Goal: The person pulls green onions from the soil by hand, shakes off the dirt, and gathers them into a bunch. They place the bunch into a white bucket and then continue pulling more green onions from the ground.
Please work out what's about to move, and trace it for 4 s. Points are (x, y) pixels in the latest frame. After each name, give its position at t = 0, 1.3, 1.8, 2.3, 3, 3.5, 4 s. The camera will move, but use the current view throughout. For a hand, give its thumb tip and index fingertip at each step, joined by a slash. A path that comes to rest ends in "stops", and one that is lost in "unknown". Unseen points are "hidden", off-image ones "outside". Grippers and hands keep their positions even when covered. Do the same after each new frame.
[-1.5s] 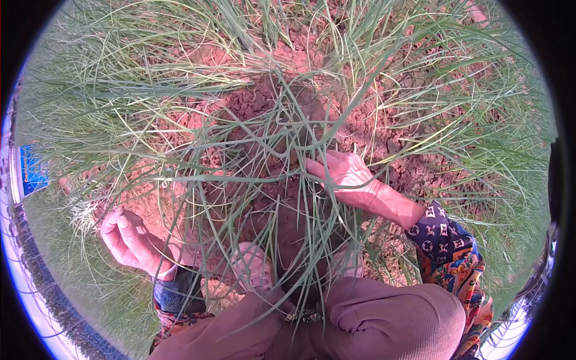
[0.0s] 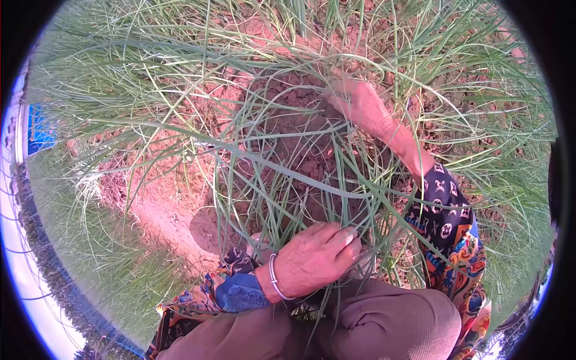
bunch of green onions: hidden hidden hidden hidden (286, 37) outside (310, 5)
left hand: (346, 259)/(355, 243) (272, 286)/(272, 254) (267, 65)/(262, 71) (296, 64)/(291, 67) (324, 64)/(321, 60) (308, 15)/(309, 10) (340, 42)/(330, 37)
right hand: (334, 95)/(328, 84) (470, 79)/(453, 64) (489, 116)/(472, 107) (479, 264)/(466, 262) (463, 283)/(454, 281) (464, 290)/(454, 288) (452, 308)/(443, 307)

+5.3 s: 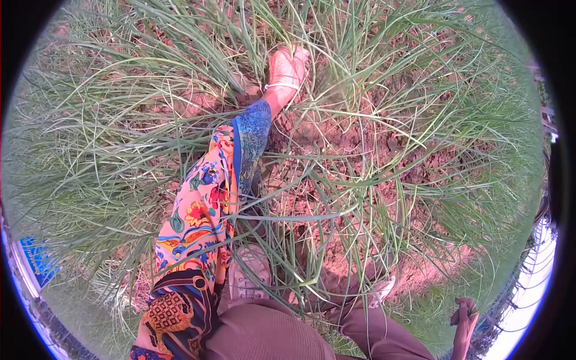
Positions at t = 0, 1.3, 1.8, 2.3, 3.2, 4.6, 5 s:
bunch of green onions: (292, 43) (416, 172) (501, 213) (495, 216) (498, 212) (391, 215) (453, 193)
left hand: (315, 61)/(309, 62) (394, 259)/(394, 238) (268, 111)/(268, 112) (266, 83)/(271, 87) (265, 91)/(259, 93) (376, 266)/(381, 249) (199, 187)/(198, 188)
right hand: (466, 301)/(457, 304) (413, 215)/(391, 213) (503, 246)/(490, 251) (495, 248)/(482, 254) (477, 252)/(466, 253) (399, 265)/(400, 245) (434, 242)/(425, 240)

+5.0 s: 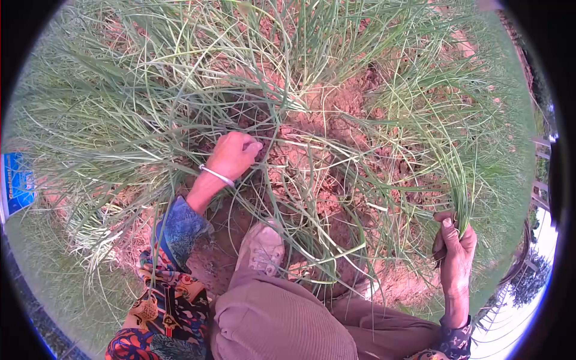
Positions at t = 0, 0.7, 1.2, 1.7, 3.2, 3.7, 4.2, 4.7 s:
bunch of green onions: (460, 191) (462, 185) (467, 186) (468, 190) (468, 194) (466, 196) (466, 209) (447, 172)
left hand: (259, 148)/(252, 150) (265, 129)/(266, 102) (263, 107)/(258, 103) (282, 107)/(279, 102) (308, 101)/(319, 87) (300, 83)/(296, 83) (296, 68)/(294, 68) (405, 239)/(415, 198)
right hand: (447, 219)/(439, 221) (449, 217)/(441, 218) (450, 217)/(444, 217) (453, 222)/(446, 221) (452, 221)/(445, 222) (452, 225)/(445, 225) (455, 234)/(448, 234) (425, 216)/(423, 197)

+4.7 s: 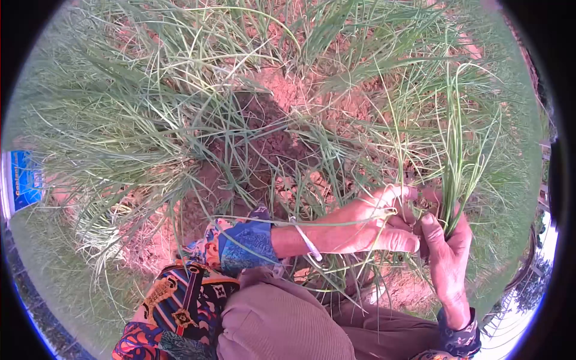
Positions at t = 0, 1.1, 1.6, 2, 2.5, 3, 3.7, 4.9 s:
bunch of green onions: (453, 175) (98, 235) hidden hidden hidden hidden hidden hidden
left hand: (410, 241)/(420, 201) (89, 250)/(84, 252) (262, 173)/(265, 165) (271, 169)/(268, 159) (255, 176)/(257, 164) (268, 164)/(267, 159) (254, 175)/(252, 171) (315, 172)/(314, 168)
right hand: (430, 218)/(428, 200) (389, 191)/(385, 170) (313, 248)/(314, 237) (354, 248)/(352, 233) (449, 281)/(447, 277) (447, 276)/(444, 273) (448, 273)/(444, 270) (449, 278)/(445, 275)

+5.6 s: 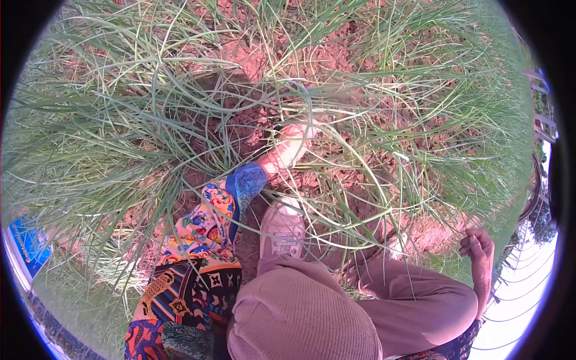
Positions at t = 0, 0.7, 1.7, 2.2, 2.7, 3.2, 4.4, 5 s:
small bunch of thin green onions: (313, 121) (326, 105) (134, 307) (129, 296) hidden hidden hidden hidden
left hand: (321, 134)/(317, 129) (326, 124)/(322, 121) (141, 317)/(136, 311) (159, 307)/(158, 308) (251, 171)/(210, 129) (282, 209)/(273, 173) (198, 173)/(185, 175) (186, 176)/(184, 176)
right hand: (473, 236)/(468, 233) (481, 259)/(478, 255) (66, 63)/(111, 44) (225, 132)/(224, 115) (253, 166)/(255, 152) (247, 209)/(252, 194) (195, 160)/(189, 156) (191, 162)/(190, 156)

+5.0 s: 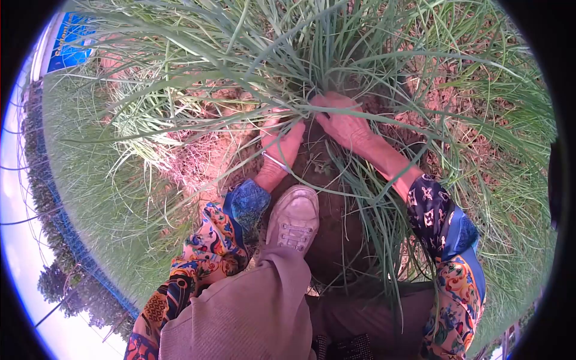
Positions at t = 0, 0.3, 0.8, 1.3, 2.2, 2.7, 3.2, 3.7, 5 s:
thick bunch of green onions: (322, 67) (331, 63) (322, 56) (328, 61) (318, 66) (318, 64) (330, 49) (329, 56) (306, 51)
left hand: (302, 117)/(298, 114) (296, 120)/(294, 113) (298, 116)/(292, 108) (296, 116)/(291, 114) (300, 122)/(294, 117) (297, 123)/(296, 114) (291, 118)/(285, 110) (297, 115)/(297, 107) (293, 99)/(285, 96)
right hand: (317, 110)/(320, 105) (325, 103)/(330, 104) (319, 99)/(320, 92) (322, 96)/(324, 93) (309, 103)/(310, 98) (306, 106)/(305, 92) (316, 81)/(317, 79) (323, 92)/(325, 90) (307, 87)/(313, 78)

